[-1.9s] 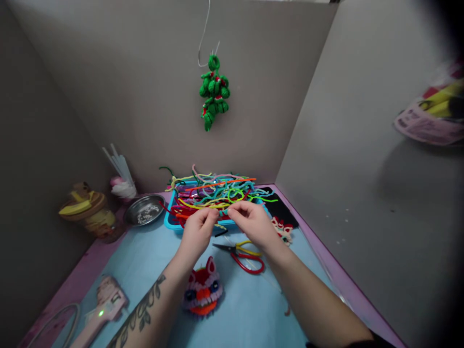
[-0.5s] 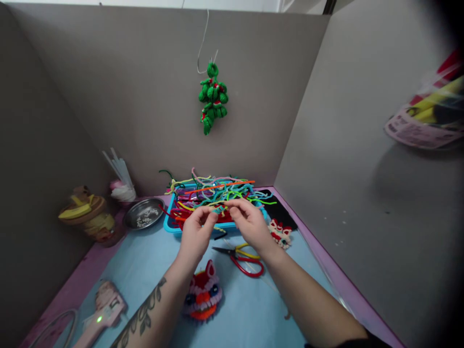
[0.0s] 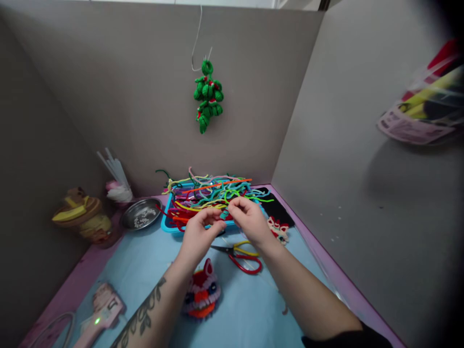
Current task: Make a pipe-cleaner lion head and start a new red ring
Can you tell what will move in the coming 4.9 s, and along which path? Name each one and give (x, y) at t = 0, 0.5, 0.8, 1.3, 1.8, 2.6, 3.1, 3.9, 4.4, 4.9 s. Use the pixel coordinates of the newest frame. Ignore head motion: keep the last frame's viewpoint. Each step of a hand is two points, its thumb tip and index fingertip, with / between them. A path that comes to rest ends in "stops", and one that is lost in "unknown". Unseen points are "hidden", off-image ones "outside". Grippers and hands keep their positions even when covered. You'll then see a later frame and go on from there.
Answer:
left hand: (225, 223)/(221, 215) (226, 223)/(221, 216) (227, 223)/(221, 216) (224, 223)/(221, 217) (223, 226)/(220, 218) (218, 218)/(212, 210) (219, 218)/(215, 211) (219, 215)/(215, 220) (218, 215)/(214, 218) (217, 214)/(214, 212)
right hand: (229, 206)/(231, 212) (230, 211)/(230, 215) (230, 213)/(229, 218) (228, 215)/(227, 220) (228, 216)/(227, 220) (223, 216)/(221, 218) (222, 219)/(217, 220) (220, 222)/(217, 223) stops

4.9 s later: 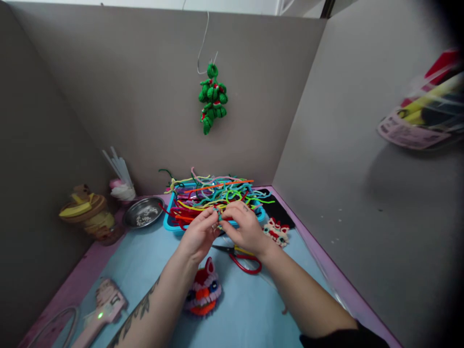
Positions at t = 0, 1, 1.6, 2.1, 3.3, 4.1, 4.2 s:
left hand: (220, 213)/(217, 211) (220, 214)/(215, 215) (219, 212)/(217, 212) (219, 212)/(215, 204) (222, 215)/(220, 210) (220, 213)/(218, 206) (221, 215)/(216, 201)

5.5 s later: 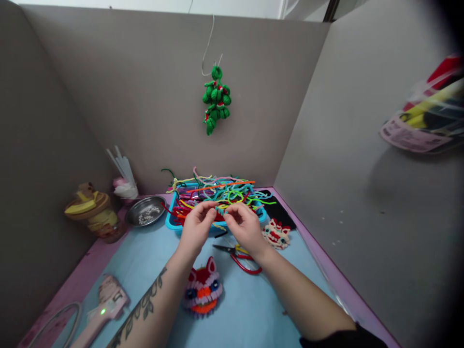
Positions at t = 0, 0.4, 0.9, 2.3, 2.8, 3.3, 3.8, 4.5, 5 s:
left hand: (218, 209)/(217, 205) (215, 209)/(216, 205) (218, 211)/(223, 210) (226, 217)/(220, 213) stops
right hand: (226, 214)/(227, 216) (225, 214)/(223, 210) (226, 213)/(225, 216) (231, 206)/(231, 212) stops

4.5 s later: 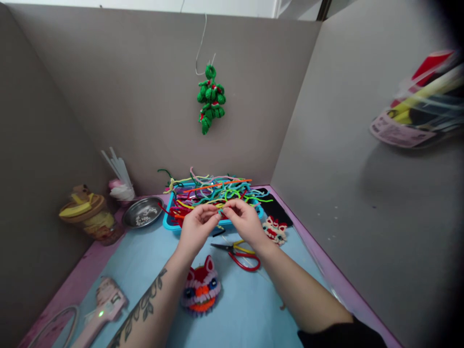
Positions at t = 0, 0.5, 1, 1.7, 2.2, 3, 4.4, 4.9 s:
small teal and red pipe-cleaner horn: (220, 213) (222, 213) (220, 213) (221, 211) (222, 212) (204, 273) (201, 275) (201, 275)
left hand: (222, 216)/(216, 211) (222, 216)/(217, 210) (221, 216)/(218, 211) (219, 212)/(213, 209) (219, 213)/(213, 208) (163, 252)/(157, 244) (177, 261)/(181, 254) (177, 262)/(180, 254)
right hand: (225, 209)/(224, 212) (225, 208)/(225, 211) (224, 209)/(224, 212) (225, 209)/(223, 208) (226, 207)/(228, 211) (199, 265)/(199, 267) (185, 259)/(199, 268) (192, 265)/(201, 267)

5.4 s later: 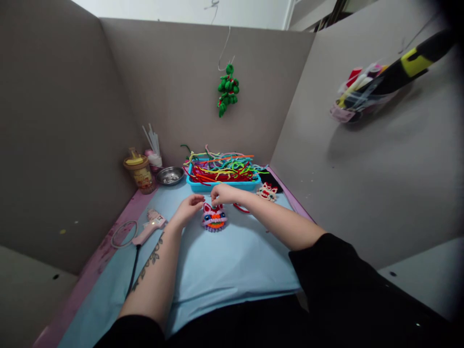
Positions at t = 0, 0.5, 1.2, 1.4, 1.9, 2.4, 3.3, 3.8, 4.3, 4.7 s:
left hand: (206, 204)/(204, 199) (207, 204)/(205, 199) (205, 204)/(204, 199) (204, 201)/(204, 199) (206, 204)/(215, 203) stops
right hand: (214, 205)/(214, 205) (213, 208)/(215, 207) (212, 208)/(215, 209) (210, 199)/(216, 206) (230, 204)/(225, 198) (229, 208)/(224, 202) (218, 221)/(219, 199) (224, 216)/(220, 198) (223, 206)/(220, 204) (223, 208)/(221, 209)

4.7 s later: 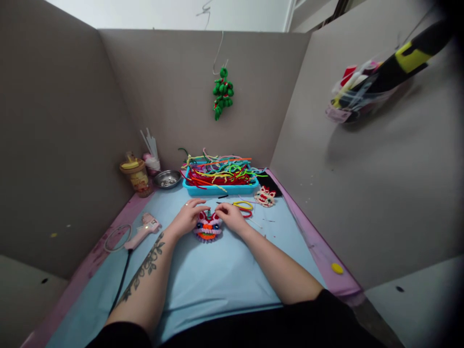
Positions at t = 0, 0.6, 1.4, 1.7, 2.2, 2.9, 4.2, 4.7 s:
small teal and red pipe-cleaner horn: (209, 214) (209, 214) (210, 214) (209, 215) (211, 216) (217, 203) stops
pink hot glue gun: (146, 228) (146, 228) (146, 228) (146, 228) (146, 228) (153, 223) hidden (195, 241)
left hand: (196, 213)/(211, 209) (195, 213)/(210, 208) (188, 203)/(189, 205) (187, 202)/(189, 204) (188, 204)/(190, 207) (161, 221)/(155, 218) unknown
right hand: (218, 212)/(216, 213) (219, 208)/(217, 204) (211, 209)/(207, 205) (208, 210)/(205, 209) (208, 210)/(207, 208) (217, 198)/(217, 197) (219, 200)/(219, 200) (216, 203)/(217, 202)

